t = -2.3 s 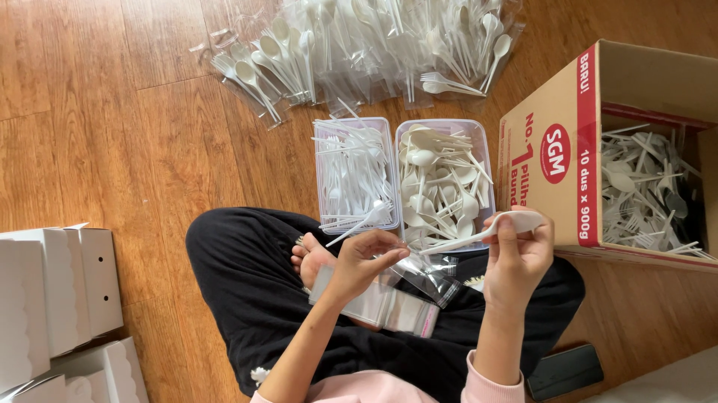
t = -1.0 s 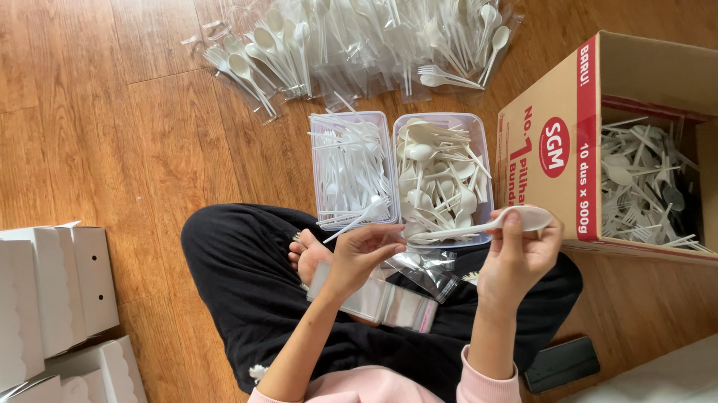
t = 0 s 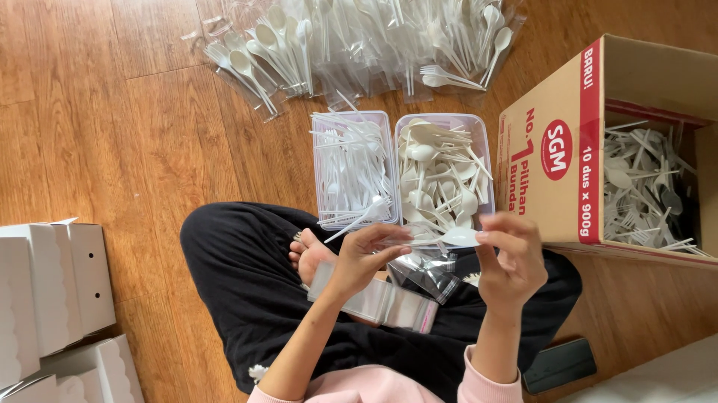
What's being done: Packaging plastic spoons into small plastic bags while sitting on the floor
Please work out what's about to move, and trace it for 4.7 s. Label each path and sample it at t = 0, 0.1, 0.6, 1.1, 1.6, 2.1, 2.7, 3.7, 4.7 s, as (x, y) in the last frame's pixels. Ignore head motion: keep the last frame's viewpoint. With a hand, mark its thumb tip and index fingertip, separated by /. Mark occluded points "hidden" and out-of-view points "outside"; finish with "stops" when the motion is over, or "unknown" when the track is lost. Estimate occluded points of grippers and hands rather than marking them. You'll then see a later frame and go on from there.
small clear plastic bag: (413, 246) (413, 247) (408, 246) (405, 247) (401, 248) (385, 258) (379, 249) (419, 261) (415, 261)
white plastic fork: hidden hidden hidden hidden hidden hidden (448, 195) (443, 246) hidden
left hand: (411, 249)/(410, 231) (411, 249)/(410, 232) (411, 246)/(410, 228) (405, 240)/(405, 227) (406, 244)/(402, 227) (405, 255)/(403, 236) (389, 235)/(382, 220) (412, 257)/(409, 242) (409, 251)/(411, 240)
right hand: (472, 231)/(479, 238) (478, 235)/(485, 240) (467, 228)/(466, 233) (395, 248)/(410, 234) (415, 240)/(410, 216) (390, 195)/(394, 179) (491, 197)/(488, 205) (471, 241)/(504, 245) (388, 268)/(406, 254)

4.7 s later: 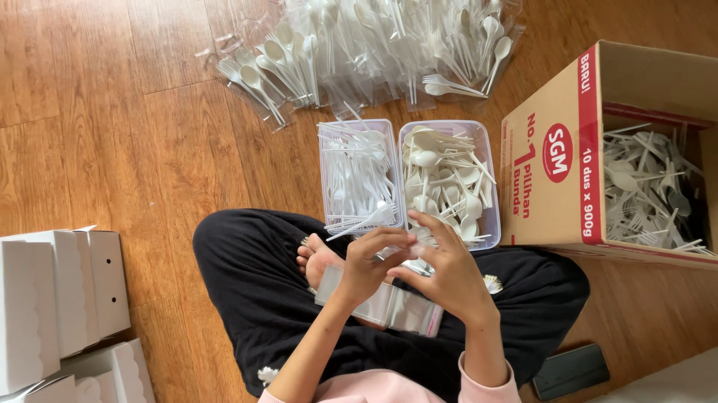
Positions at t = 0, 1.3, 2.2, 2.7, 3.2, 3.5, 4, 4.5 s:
small clear plastic bag: (412, 250) (420, 268) stops
white plastic spoon: hidden hidden (490, 206) (460, 218) (540, 241) (493, 240) (439, 230) (429, 232)
small clear plastic bag: hidden (379, 299) (385, 242) (400, 231) (396, 239) (401, 248) stops
left hand: (411, 250)/(413, 239) (387, 295)/(385, 287) (393, 257)/(395, 206) (406, 254)/(377, 194) (405, 245)/(398, 224) (411, 253)/(403, 231) (412, 256)/(409, 238) (408, 252)/(406, 238)
right hand: (391, 266)/(408, 254) (470, 250)/(478, 253) (484, 214)/(479, 214) (427, 233)/(435, 216) (530, 242)/(499, 220) (464, 238)/(461, 234) (420, 240)/(473, 204) (457, 227)/(477, 210)

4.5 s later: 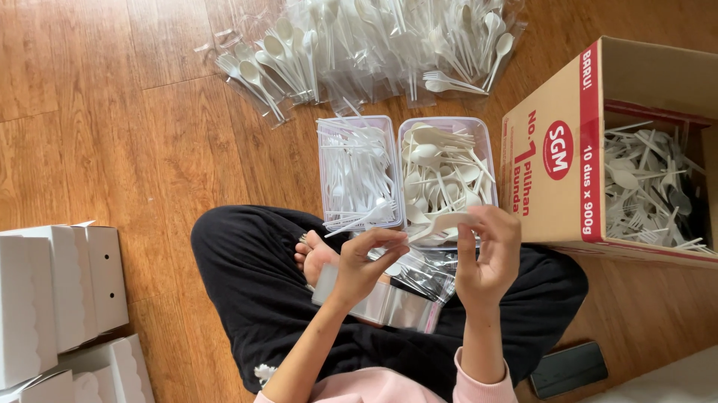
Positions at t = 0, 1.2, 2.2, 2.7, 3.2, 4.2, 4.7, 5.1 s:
white plastic spoon: (429, 231) (370, 219) hidden hidden hidden hidden hidden hidden
small clear plastic bag: (402, 246) (371, 220) (359, 209) (374, 217) (381, 219) (387, 244) (394, 250) (413, 257)
white plastic fork: hidden hidden (386, 207) (409, 196) (482, 230) hidden hidden hidden
left hand: (408, 251)/(405, 237) (373, 232)/(358, 207) (350, 218)/(348, 208) (372, 221)/(365, 217) (382, 229)/(373, 222) (390, 243)/(387, 236) (401, 251)/(403, 244) (396, 252)/(390, 241)
right hand: (457, 226)/(478, 208) (485, 213)/(492, 203) (388, 210)/(386, 209) (423, 198)/(432, 187) (497, 237)/(516, 219) (394, 249)/(393, 239) (389, 254)/(404, 253) (419, 264)/(452, 240)

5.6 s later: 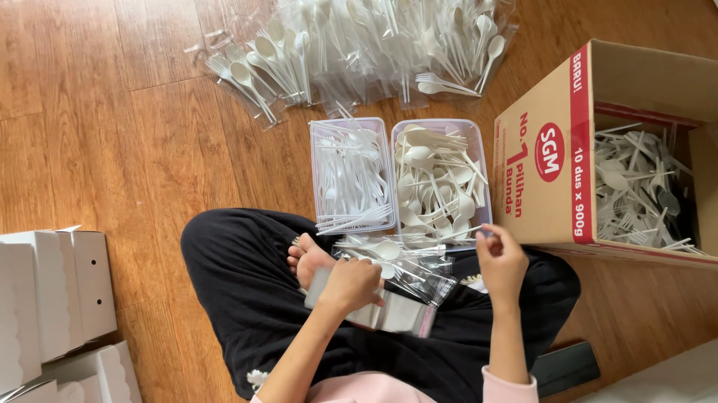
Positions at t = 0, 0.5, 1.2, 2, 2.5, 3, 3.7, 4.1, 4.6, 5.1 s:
white plastic spoon: hidden (437, 195) (455, 191) (508, 231) (478, 197) (487, 235) (456, 200) (442, 206) (450, 199) (442, 195)
small clear plastic bag: (359, 302) (357, 290) (381, 245) (372, 244) (391, 237) (391, 236) (392, 242) (390, 242) stops
left hand: (380, 303)/(372, 285) (373, 291)/(373, 285) (384, 245)/(378, 222) (372, 237)/(367, 205) (386, 253)/(387, 216) (381, 248)/(381, 215) (392, 248)/(379, 212) (394, 250)/(382, 216) (390, 246)/(369, 205) (392, 247)/(368, 201)
right hand: (474, 234)/(480, 226) (429, 206)/(440, 199) (470, 211)/(465, 218) (457, 250)/(461, 238) (422, 219)/(443, 203) (420, 226)/(434, 222) (413, 227)/(484, 174) (404, 232)/(483, 177) (407, 225)/(479, 174) (407, 225)/(484, 176)

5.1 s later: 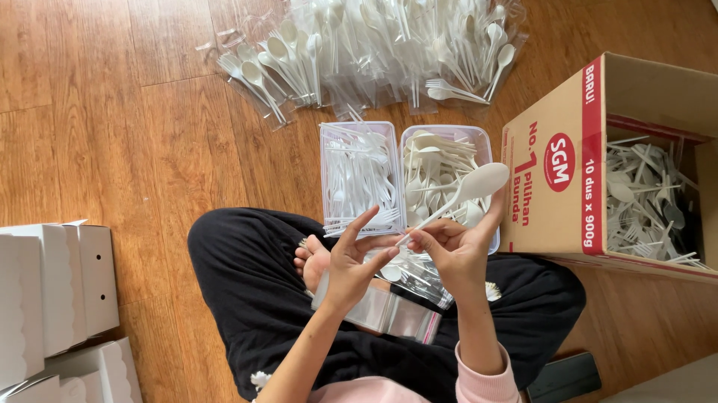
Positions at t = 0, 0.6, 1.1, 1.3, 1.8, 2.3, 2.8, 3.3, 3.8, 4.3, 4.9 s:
white plastic spoon: (453, 201) (444, 226) (392, 251) (384, 261) hidden hidden hidden hidden hidden hidden hidden
small clear plastic bag: (398, 253) (397, 255) (391, 252) (386, 254) (390, 252) (390, 252) (374, 239) (376, 240) (390, 254) (393, 253) (387, 256)
white plastic fork: hidden hidden hidden hidden hidden hidden (374, 221) (465, 205) (452, 224) (395, 238) hidden
left hand: (400, 252)/(377, 205) (402, 254)/(387, 211) (393, 246)/(374, 208) (390, 241)/(370, 204) (392, 246)/(380, 215) (398, 250)/(396, 238) (379, 233)/(371, 221) (379, 235)/(371, 214) (401, 254)/(397, 232) (402, 253)/(397, 236) (396, 249)/(397, 230)
right hand: (416, 230)/(496, 184) (473, 220)/(506, 200) (403, 233)/(399, 227) (392, 243)/(390, 235) (371, 266)/(382, 257) (420, 208)/(419, 187) (392, 219)/(396, 211) (503, 196)/(521, 200) (484, 213)/(515, 215) (413, 232)/(414, 230) (370, 262)/(388, 246)

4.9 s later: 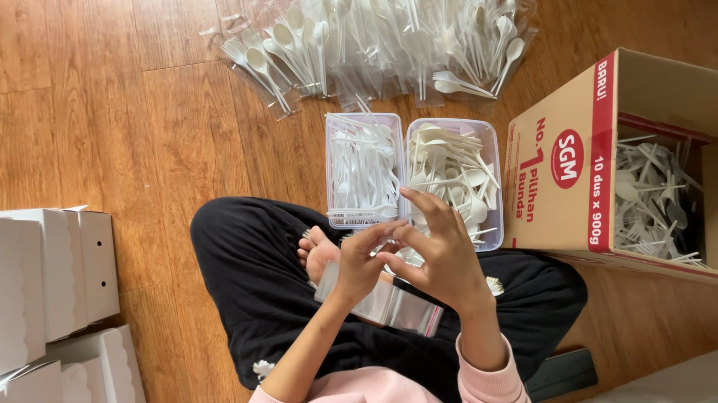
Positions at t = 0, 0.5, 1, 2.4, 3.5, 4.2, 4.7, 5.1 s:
small clear plastic bag: (395, 249) (400, 249) (416, 236) (416, 250) (418, 256) stops
white plastic spoon: hidden hidden hidden hidden (446, 209) (461, 205) (504, 215) (512, 253)
small clear plastic bag: hidden hidden hidden hidden (373, 294) (391, 278) (374, 205) (400, 247)
left hand: (404, 242)/(405, 223) (406, 247)/(402, 224) (412, 254)/(406, 214) (390, 270)/(392, 255) (394, 290)/(391, 287) (400, 273)/(414, 265) (383, 227)/(387, 211) (403, 238)/(395, 235)
right hand: (379, 253)/(397, 238) (389, 274)/(395, 250) (434, 240)/(446, 225) (425, 263)/(442, 252) (440, 211)/(443, 201) (475, 219)/(470, 210) (482, 250)/(490, 220) (460, 255)/(455, 253)

